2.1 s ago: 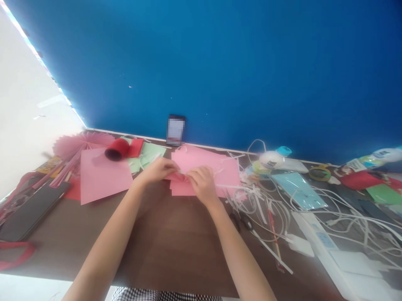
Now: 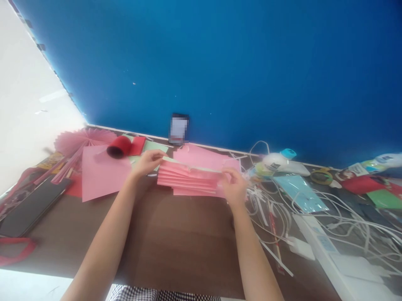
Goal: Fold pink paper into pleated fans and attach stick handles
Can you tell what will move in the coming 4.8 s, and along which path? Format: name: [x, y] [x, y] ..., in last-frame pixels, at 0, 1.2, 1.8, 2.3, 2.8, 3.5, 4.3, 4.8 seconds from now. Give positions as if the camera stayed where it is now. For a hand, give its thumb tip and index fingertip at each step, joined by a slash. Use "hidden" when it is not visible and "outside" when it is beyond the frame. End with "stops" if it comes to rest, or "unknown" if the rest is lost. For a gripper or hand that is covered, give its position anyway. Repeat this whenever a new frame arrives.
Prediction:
pleated pink paper fan: [190, 178] [200, 193] [192, 186] [194, 192] [190, 193] [186, 190] [183, 183] [181, 179]
thin white thread: hidden hidden hidden hidden hidden hidden [208, 180] [184, 179]
left hand: [162, 160]/[166, 158] [180, 192]/[188, 185] [181, 193]/[187, 193] [182, 197]/[185, 197] [180, 190]/[184, 191] [172, 178]/[177, 180] unknown
right hand: [222, 173]/[221, 172] [222, 196]/[222, 182] [201, 198]/[195, 195] [205, 187]/[203, 189] unknown

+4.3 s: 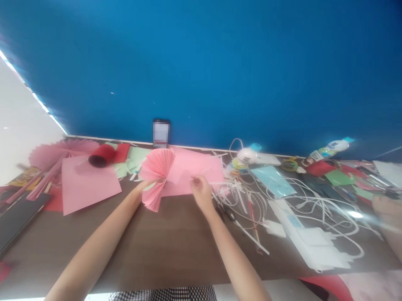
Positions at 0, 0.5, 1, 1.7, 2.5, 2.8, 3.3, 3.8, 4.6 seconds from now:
pleated pink paper fan: [167, 184] [165, 180] [169, 180] [162, 173] [159, 172] [161, 172] [161, 172] [166, 178] [175, 191]
thin white thread: [190, 178] [168, 179] [170, 176] hidden hidden hidden hidden [180, 179] [198, 181]
right hand: [192, 182]/[192, 178] [168, 179]/[167, 180] [172, 172]/[176, 171] [172, 189]/[172, 196] [174, 189]/[168, 185] [174, 186]/[173, 189] [175, 183]/[178, 187] [188, 180]/[189, 177] [219, 166]/[216, 163]

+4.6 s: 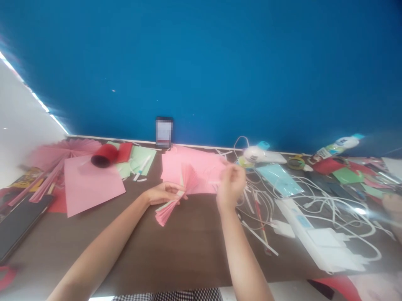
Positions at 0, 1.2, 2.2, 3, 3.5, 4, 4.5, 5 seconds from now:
pleated pink paper fan: [180, 191] [182, 189] [178, 186] [173, 180] [179, 189] [186, 201] [187, 195] [181, 196]
thin white thread: [204, 181] [189, 190] [179, 185] [183, 181] [181, 181] [185, 183] [189, 179] [185, 181]
left hand: [178, 198]/[186, 190] [181, 192]/[186, 189] [177, 183]/[184, 187] [173, 174]/[174, 182] unknown
right hand: [227, 165]/[224, 162] [197, 181]/[198, 187] [179, 187]/[175, 187] [185, 181]/[183, 184] [181, 181]/[179, 183] [188, 182]/[190, 187] [194, 180]/[190, 182] [193, 188]/[181, 186]

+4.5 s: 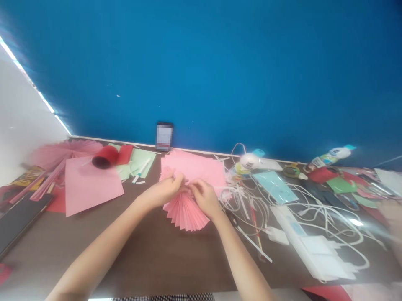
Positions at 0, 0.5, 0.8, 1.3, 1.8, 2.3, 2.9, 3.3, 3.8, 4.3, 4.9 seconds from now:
pleated pink paper fan: [184, 199] [178, 199] [174, 198] [174, 188] [178, 191] [180, 189] [183, 186] [181, 187] [180, 188] [176, 190] [178, 192]
left hand: [186, 189]/[182, 186] [180, 185]/[179, 188] [183, 187]/[182, 183] [177, 180]/[178, 185] [182, 183]/[181, 189] [184, 180]/[185, 186] [183, 174]/[186, 178] [185, 178]/[188, 179] [184, 182]/[189, 184] [179, 183]/[188, 185] [178, 184]/[188, 183]
right hand: [191, 184]/[188, 186] [190, 192]/[179, 190] [193, 187]/[184, 185] [189, 183]/[182, 184] [188, 179]/[185, 184] [189, 178]/[188, 183] [188, 182]/[185, 185] [191, 179]/[190, 178] [189, 180]/[188, 178] [187, 177]/[188, 177] [184, 182]/[183, 181]

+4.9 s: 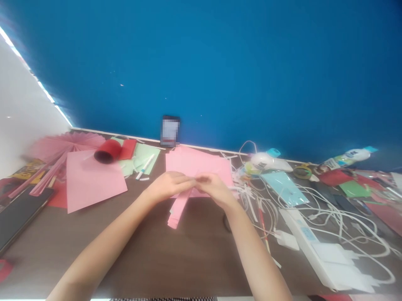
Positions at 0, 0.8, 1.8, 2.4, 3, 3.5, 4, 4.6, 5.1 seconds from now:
pleated pink paper fan: [185, 192] [187, 191] [187, 184] [191, 188] [192, 192] [190, 193] [193, 192] [194, 193] [199, 194]
left hand: [186, 183]/[197, 183] [187, 182]/[196, 180] [190, 173]/[190, 169] [194, 178]/[197, 179] [194, 176]/[200, 176] [188, 173]/[193, 173] [186, 183]/[191, 186] [184, 186]/[183, 192] [191, 186]/[187, 191]
right hand: [192, 183]/[191, 181] [197, 181]/[196, 183] [203, 187]/[205, 190] [200, 184]/[201, 187] [207, 190]/[199, 194] [206, 192]/[199, 194] [207, 192]/[199, 191] [201, 190]/[194, 185] [203, 191]/[200, 184]

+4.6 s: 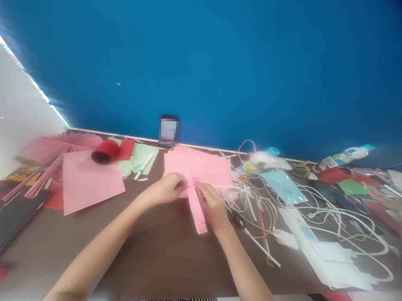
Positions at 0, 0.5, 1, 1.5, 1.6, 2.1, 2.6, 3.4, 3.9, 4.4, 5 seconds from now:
pleated pink paper fan: [193, 193] [198, 195] [196, 195] [200, 191] [197, 188] [204, 191] [207, 192] [201, 202] [201, 200] [200, 200] [198, 204]
thin white thread: [191, 186] [195, 184] [195, 185] [199, 181] [199, 181] [205, 186] [209, 187] [206, 193] [207, 191] [207, 189] [205, 192]
left hand: [182, 186]/[182, 192] [190, 186]/[186, 192] [189, 188]/[183, 188] [192, 181]/[194, 179] [192, 183]/[195, 181] [199, 189]/[202, 190] [205, 189]/[210, 186] [199, 197]/[210, 192] [202, 195]/[213, 190] [203, 194]/[211, 190] [202, 197]/[204, 199]
right hand: [200, 191]/[193, 185] [202, 192]/[198, 184] [200, 194]/[198, 185] [208, 191]/[205, 184] [210, 190]/[205, 184] [212, 190]/[209, 186] [214, 195]/[210, 190] [211, 200]/[204, 197] [211, 195]/[207, 193] [210, 191]/[208, 194] [207, 194]/[208, 198]

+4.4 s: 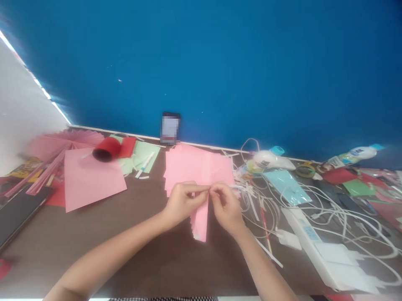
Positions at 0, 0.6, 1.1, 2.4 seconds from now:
left hand: [205, 194]/[214, 190] [204, 196]/[207, 198] [202, 191]/[203, 193] [200, 184]/[198, 190]

